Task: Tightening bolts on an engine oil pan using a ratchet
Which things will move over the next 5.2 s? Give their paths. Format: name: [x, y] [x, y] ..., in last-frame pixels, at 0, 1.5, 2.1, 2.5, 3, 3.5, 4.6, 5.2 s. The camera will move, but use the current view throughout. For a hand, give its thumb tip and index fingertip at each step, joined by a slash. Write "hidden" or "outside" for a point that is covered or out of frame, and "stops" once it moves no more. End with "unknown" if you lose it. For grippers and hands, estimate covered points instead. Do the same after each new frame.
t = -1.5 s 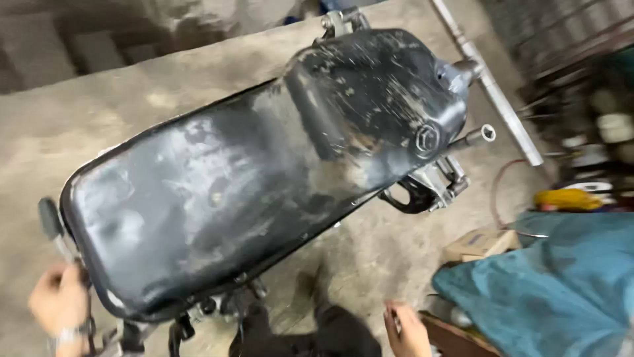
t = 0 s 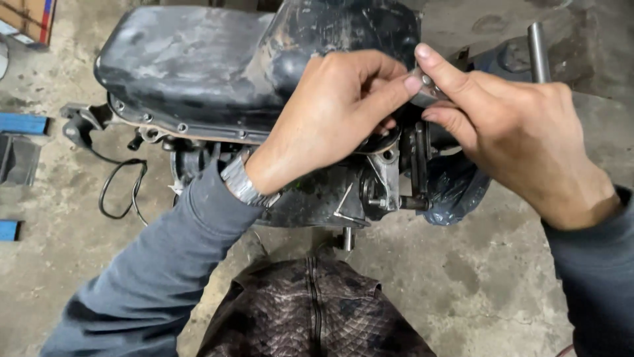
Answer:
ratchet wrench with grey handle: [428, 89] [418, 88] [400, 83] [406, 102] [400, 95] [393, 98] [457, 67] [452, 60]
left hand: [418, 79]/[406, 103] [423, 89]/[409, 116] [387, 98]/[393, 64] [406, 114]/[372, 111] [381, 112]/[372, 109] [402, 110]/[370, 110] [456, 81]/[432, 73] [442, 85]/[417, 79]
right hand: [427, 111]/[424, 49] [431, 92]/[427, 78] [410, 89]/[430, 84] [471, 93]/[425, 96] [387, 103]/[434, 88] [427, 69]/[421, 80] [443, 94]/[462, 52] [430, 87]/[503, 66]

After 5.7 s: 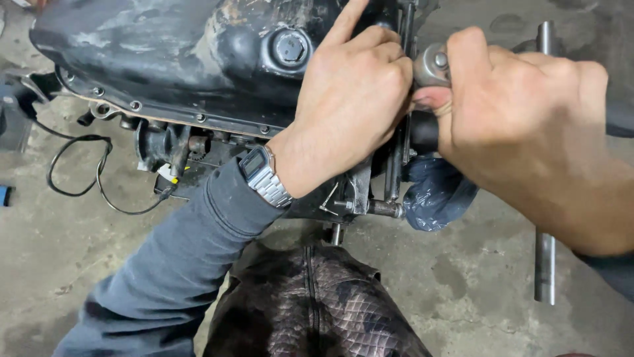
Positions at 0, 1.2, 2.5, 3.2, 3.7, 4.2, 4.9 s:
ratchet wrench with grey handle: [434, 65] [271, 67] [281, 80] [206, 35] [168, 38] [164, 49] [194, 69]
left hand: [417, 88]/[392, 85] [266, 96]/[249, 95] [285, 110]/[269, 89] [183, 66]/[175, 61] [187, 84]/[169, 74] [180, 101]/[159, 83] [189, 84]/[168, 74]
right hand: [421, 65]/[486, 92] [247, 93]/[272, 39] [273, 95]/[269, 41] [199, 57]/[243, 11] [114, 60]/[189, 49] [185, 42]/[170, 62] [188, 97]/[190, 81]

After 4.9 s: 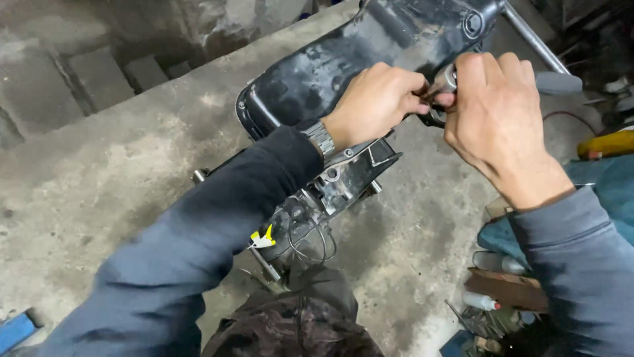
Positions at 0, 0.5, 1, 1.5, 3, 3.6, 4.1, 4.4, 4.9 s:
ratchet wrench with grey handle: [447, 79] [410, 111] [398, 121] [391, 121] [351, 158] [354, 145] [348, 149] [333, 157] [327, 174]
left hand: [419, 101]/[404, 106] [396, 140]/[369, 131] [375, 138]/[379, 134] [368, 136]/[367, 134] [352, 181]/[338, 156] [337, 162]/[334, 158] [335, 155]/[329, 155] [328, 171]/[320, 153] [313, 175]/[311, 171]
right hand: [461, 94]/[466, 81] [411, 120]/[413, 94] [384, 130]/[428, 131] [407, 120]/[416, 112] [365, 152]/[342, 120] [364, 140]/[377, 143] [365, 157]/[372, 150] [343, 160]/[357, 151] [339, 175]/[349, 175]

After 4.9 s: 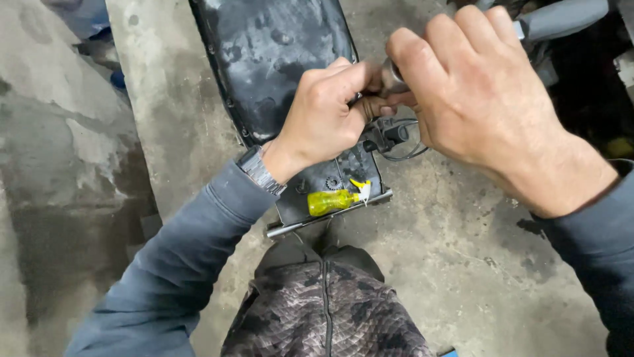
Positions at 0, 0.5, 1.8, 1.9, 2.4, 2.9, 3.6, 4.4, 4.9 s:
ratchet wrench with grey handle: [393, 76] [395, 76] [374, 99] [377, 91] [320, 131] [330, 140] [306, 136] [246, 151] [222, 151]
left hand: [378, 96]/[382, 94] [379, 117]/[367, 114] [358, 114]/[366, 116] [366, 117]/[363, 113] [309, 147]/[315, 141] [308, 149]/[305, 150] [290, 146]/[283, 146] [235, 145]/[220, 143] [223, 156]/[212, 161]
right hand: [409, 60]/[412, 49] [397, 79]/[363, 62] [384, 90]/[391, 92] [387, 93]/[392, 90] [324, 129]/[328, 110] [321, 149]/[355, 140] [303, 157]/[323, 132] [246, 170]/[258, 150] [229, 167]/[223, 143]

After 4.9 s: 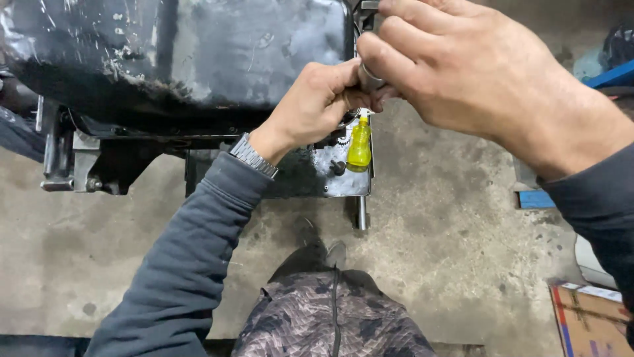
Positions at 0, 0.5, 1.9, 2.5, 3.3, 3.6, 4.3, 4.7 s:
ratchet wrench with grey handle: [371, 76] [376, 70] [334, 92] [321, 87] [338, 92] [309, 94] [309, 69] [286, 94]
left hand: [364, 95]/[370, 100] [376, 97]/[372, 100] [311, 104]/[321, 115] [309, 102]/[304, 109] [316, 101]/[312, 111] [285, 105]/[291, 114] [292, 116]/[300, 111] [294, 123]/[279, 123]
right hand: [394, 63]/[379, 50] [415, 55]/[386, 48] [353, 68]/[325, 70] [359, 76]/[333, 68] [350, 113]/[359, 106] [316, 106]/[325, 85] [301, 75]/[333, 85] [323, 82]/[282, 63]

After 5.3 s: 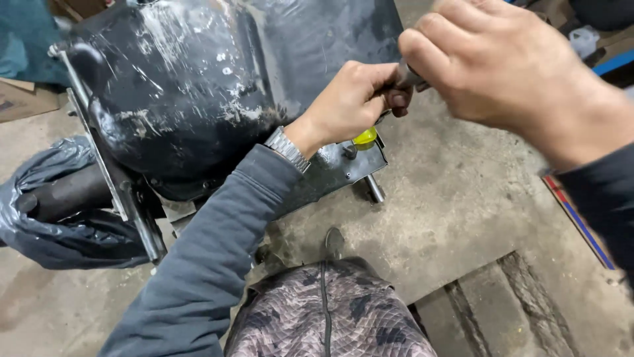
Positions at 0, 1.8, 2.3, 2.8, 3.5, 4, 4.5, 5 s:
ratchet wrench with grey handle: [411, 72] [338, 90] [349, 80] [335, 70] [344, 93] [336, 99] [271, 126] [284, 118]
left hand: [392, 88]/[407, 98] [341, 107]/[333, 105] [341, 103]/[335, 100] [364, 81]/[341, 85] [361, 108]/[355, 87] [298, 121]/[307, 121] [262, 136]/[252, 130] [269, 136]/[254, 129]

